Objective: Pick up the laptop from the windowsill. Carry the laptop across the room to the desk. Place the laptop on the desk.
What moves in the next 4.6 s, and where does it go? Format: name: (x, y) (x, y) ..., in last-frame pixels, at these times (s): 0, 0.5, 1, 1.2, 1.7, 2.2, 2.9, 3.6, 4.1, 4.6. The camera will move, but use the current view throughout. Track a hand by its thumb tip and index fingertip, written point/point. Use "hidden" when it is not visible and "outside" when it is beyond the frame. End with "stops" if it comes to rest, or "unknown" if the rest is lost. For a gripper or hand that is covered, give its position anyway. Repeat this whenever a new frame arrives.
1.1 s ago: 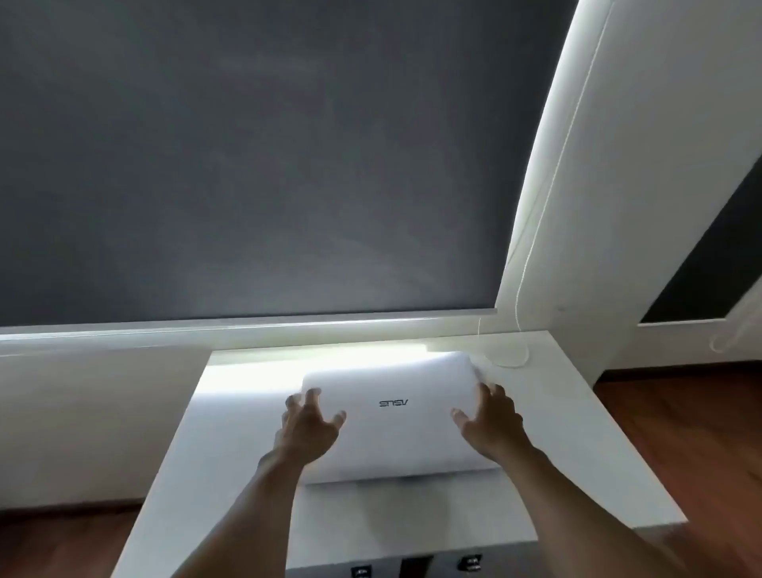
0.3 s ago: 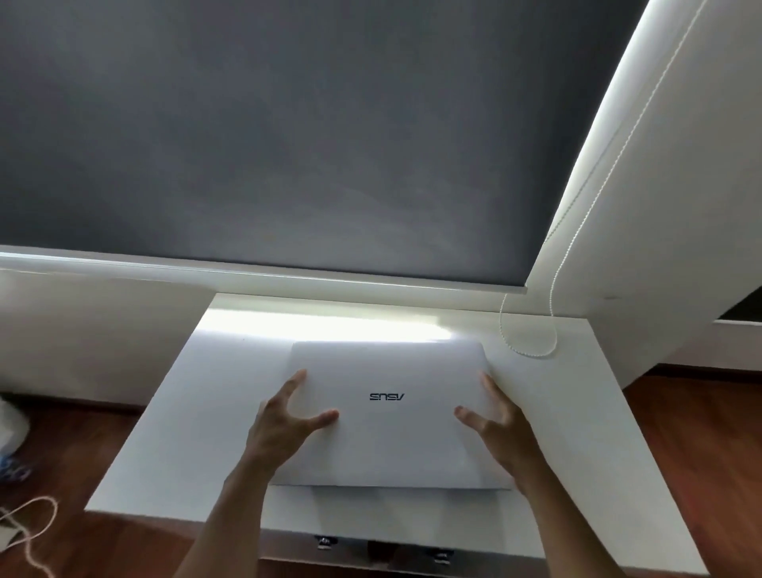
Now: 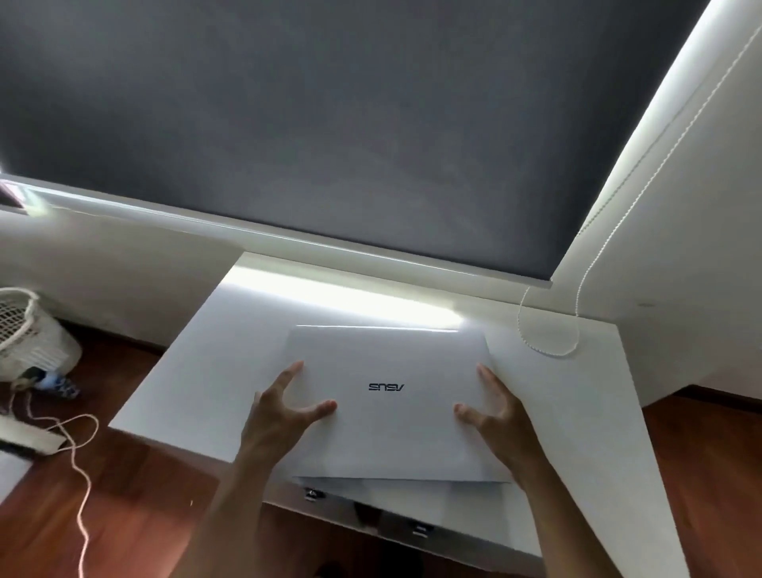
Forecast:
white ASUS laptop: (387, 399) (277, 519) outside hidden hidden hidden hidden hidden hidden hidden
left hand: (337, 403)/(302, 361) outside/(135, 563) unknown
right hand: (456, 409)/(478, 367) (353, 454)/(349, 404) outside unknown

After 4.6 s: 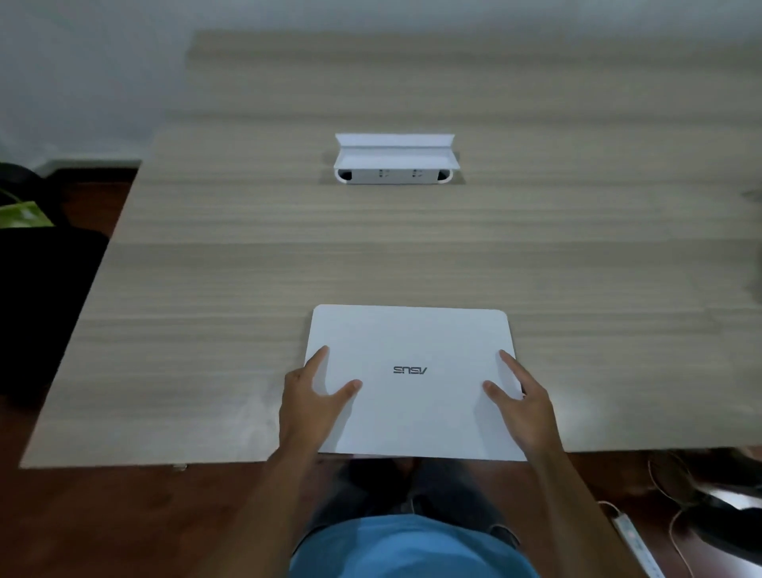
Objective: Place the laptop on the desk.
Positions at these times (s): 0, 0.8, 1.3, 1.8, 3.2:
white ASUS laptop: (411, 380) (416, 345) (417, 342) (415, 339) (408, 233)
left hand: (359, 378)/(323, 345) (367, 348)/(331, 324) (388, 403)/(335, 342) (385, 403)/(332, 346) (384, 290)/(334, 246)
right hand: (487, 381)/(500, 352) (492, 344)/(500, 317) (468, 377)/(502, 334) (467, 411)/(497, 344) (449, 286)/(482, 241)

